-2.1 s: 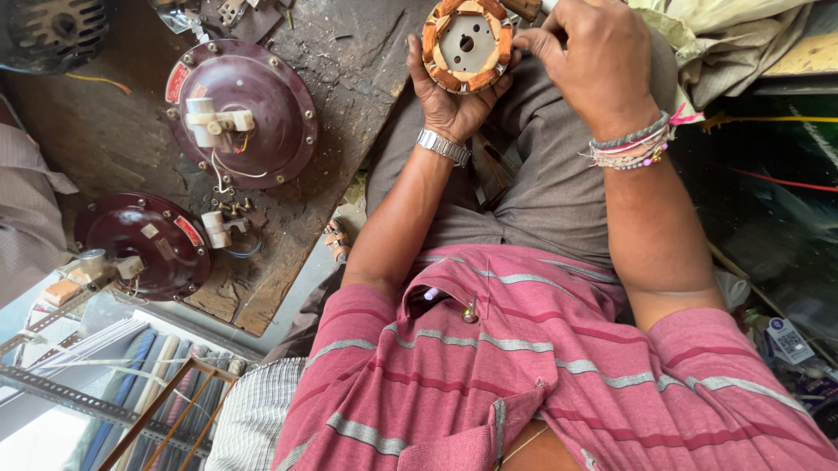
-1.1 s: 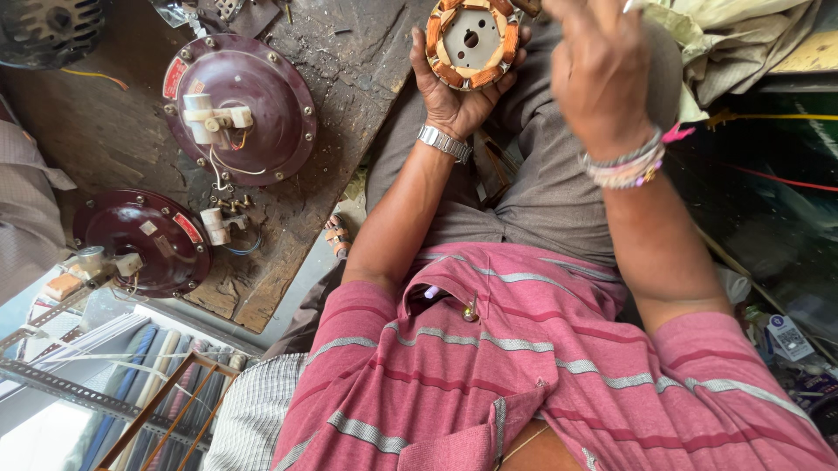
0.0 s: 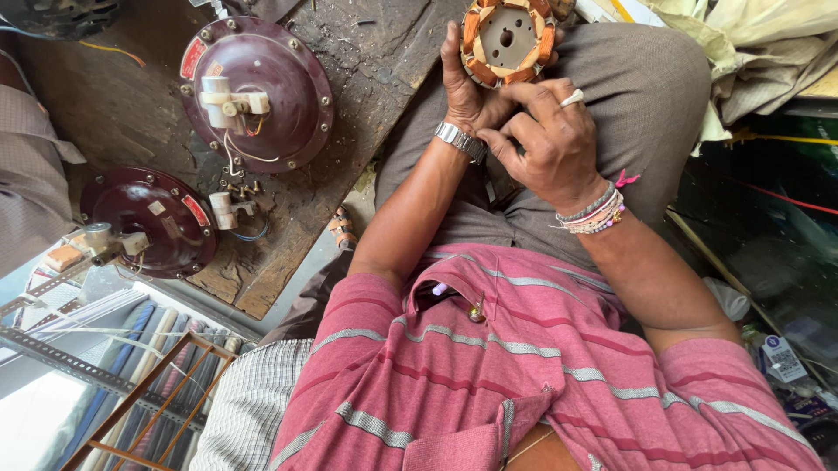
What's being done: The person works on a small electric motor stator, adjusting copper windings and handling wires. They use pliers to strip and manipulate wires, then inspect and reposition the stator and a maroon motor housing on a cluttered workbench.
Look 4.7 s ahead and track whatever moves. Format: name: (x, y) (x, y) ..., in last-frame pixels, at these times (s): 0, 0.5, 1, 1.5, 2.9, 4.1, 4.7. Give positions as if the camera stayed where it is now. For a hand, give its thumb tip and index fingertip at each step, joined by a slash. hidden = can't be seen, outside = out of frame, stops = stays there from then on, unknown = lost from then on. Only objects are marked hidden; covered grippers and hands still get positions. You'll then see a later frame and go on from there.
round motor stator with copper windings: (507, 38) (518, 36) (510, 34) (515, 44) (513, 82) (518, 87) (496, 56)
left hand: (439, 16)/outside (460, 10)/outside (449, 10)/outside (456, 21)/(524, 3) (477, 74)/(550, 29) (492, 87)/(561, 49) (426, 26)/outside
right hand: (483, 133)/(513, 135) (481, 138)/(506, 129) (500, 120)/(524, 126) (496, 98)/(511, 70) (520, 74)/(530, 52) (538, 76)/(535, 69) (545, 67)/(547, 51)

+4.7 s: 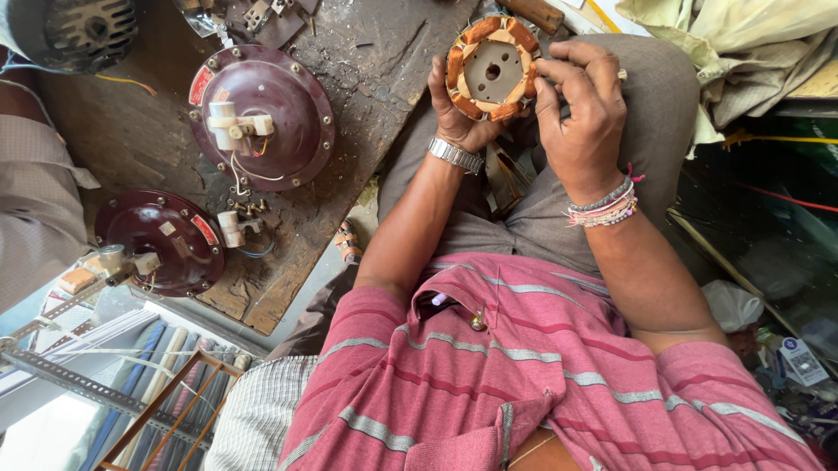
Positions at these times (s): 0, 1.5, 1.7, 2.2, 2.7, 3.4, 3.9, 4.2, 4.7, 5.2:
round motor stator with copper windings: (492, 71) (488, 65) (487, 66) (485, 66) (480, 65) (489, 52) (494, 47) (502, 54) (497, 56) (509, 71)
left hand: (423, 45)/(511, 13) (418, 43)/(506, 18) (417, 44)/(503, 15) (414, 47)/(510, 22) (411, 46)/(503, 15) (420, 38)/(507, 4) (422, 38)/outside (431, 42)/outside (427, 40)/(521, 3) (450, 58)/(527, 12)
right hand: (540, 78)/(542, 64) (547, 89)/(523, 71) (547, 87)/(523, 88) (558, 90)/(538, 77) (539, 100)/(522, 79) (521, 96)/(532, 51) (515, 84)/(541, 44) (524, 95)/(550, 47) (518, 93)/(567, 34) (488, 145)/(487, 111)

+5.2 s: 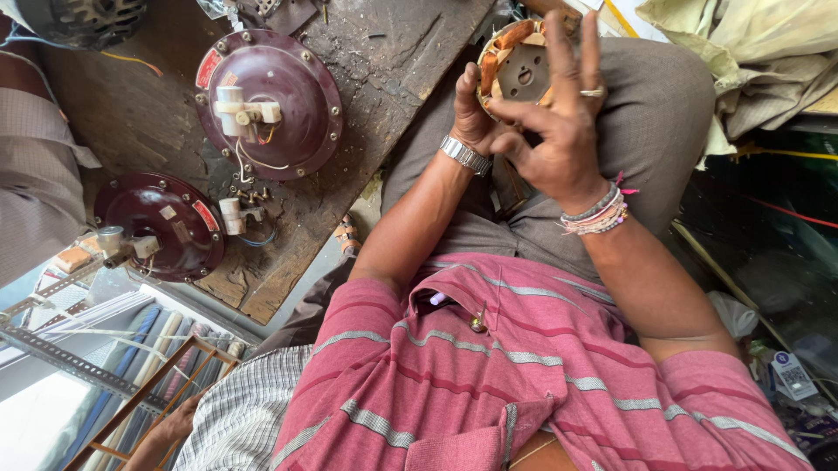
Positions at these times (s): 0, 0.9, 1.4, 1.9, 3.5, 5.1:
round motor stator with copper windings: (520, 71) (531, 62) (484, 86) (438, 43) (426, 50) (426, 50)
left hand: (461, 54)/(541, 12) (527, 102)/(532, 21) (519, 138)/(459, 36) (464, 66)/outside (433, 117)/(426, 116) (394, 114)/(402, 129)
right hand: (494, 145)/(495, 109) (529, 96)/(543, 96) (548, 94)/(574, 62) (543, 101)/(558, 74) (516, 123)/(519, 109) unknown

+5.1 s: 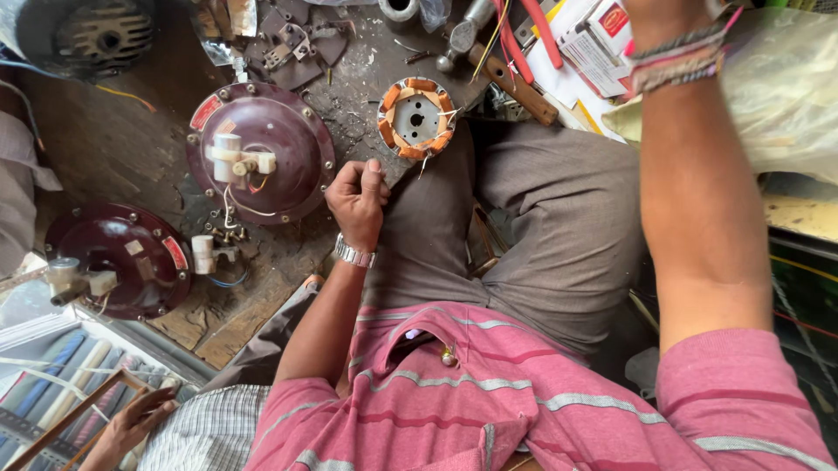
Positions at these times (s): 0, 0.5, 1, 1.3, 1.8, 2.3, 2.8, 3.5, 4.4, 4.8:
left hand: (375, 163)/(381, 177) (385, 163)/(386, 174) (389, 152)/(389, 160) (434, 189)/(440, 190) (419, 181)/(416, 170) (420, 165)/(424, 158) (419, 164)/(425, 160) (419, 165)/(425, 161) (406, 171)/(417, 159) (406, 172)/(423, 156)

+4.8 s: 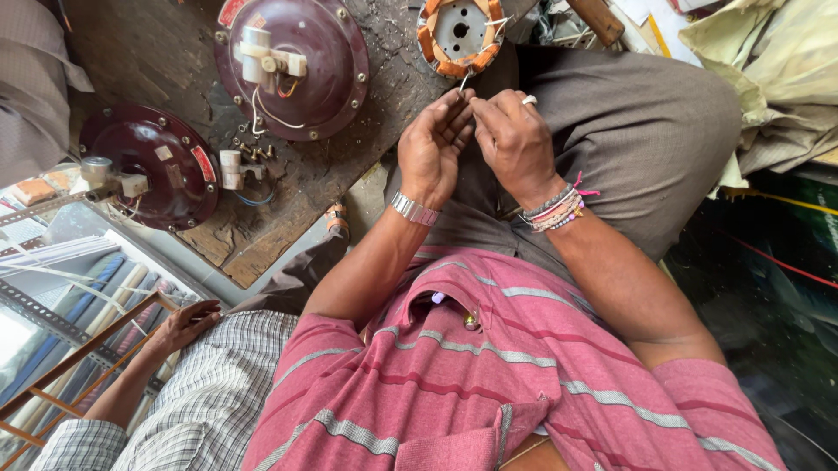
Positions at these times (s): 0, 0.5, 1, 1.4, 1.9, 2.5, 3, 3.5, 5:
left hand: (438, 108)/(457, 92) (439, 104)/(459, 92) (440, 103)/(461, 90) (439, 103)/(460, 88) (476, 82)/(514, 84) (428, 119)/(426, 105) (506, 171)/(498, 197) (465, 205)/(452, 212) (693, 200)/(715, 213)
right hand: (477, 115)/(474, 100) (479, 121)/(473, 100) (479, 126)/(471, 103) (476, 128)/(467, 110) (528, 106)/(532, 89) unknown

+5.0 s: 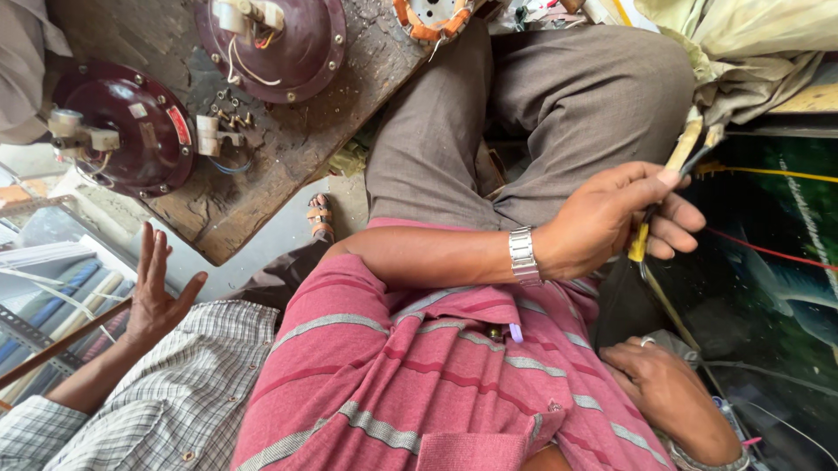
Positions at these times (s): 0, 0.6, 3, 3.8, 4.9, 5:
black taped test probe lead: (665, 177) (571, 145) (464, 138) (402, 115) (415, 145) (415, 146)
black taped test probe lead: (694, 160) (516, 60) hidden (537, 50) (514, 65) (514, 66)
left hand: (666, 175)/(688, 190) (569, 93)/(602, 80) (449, 115)/(470, 119) (402, 127)/(419, 124) (414, 160)/(428, 171) (414, 161)/(426, 173)
right hand: (607, 373)/(604, 355) (599, 350)/(601, 343) (725, 272)/(796, 279) (553, 90)/(562, 78) (521, 93)/(531, 88) (521, 93)/(531, 88)

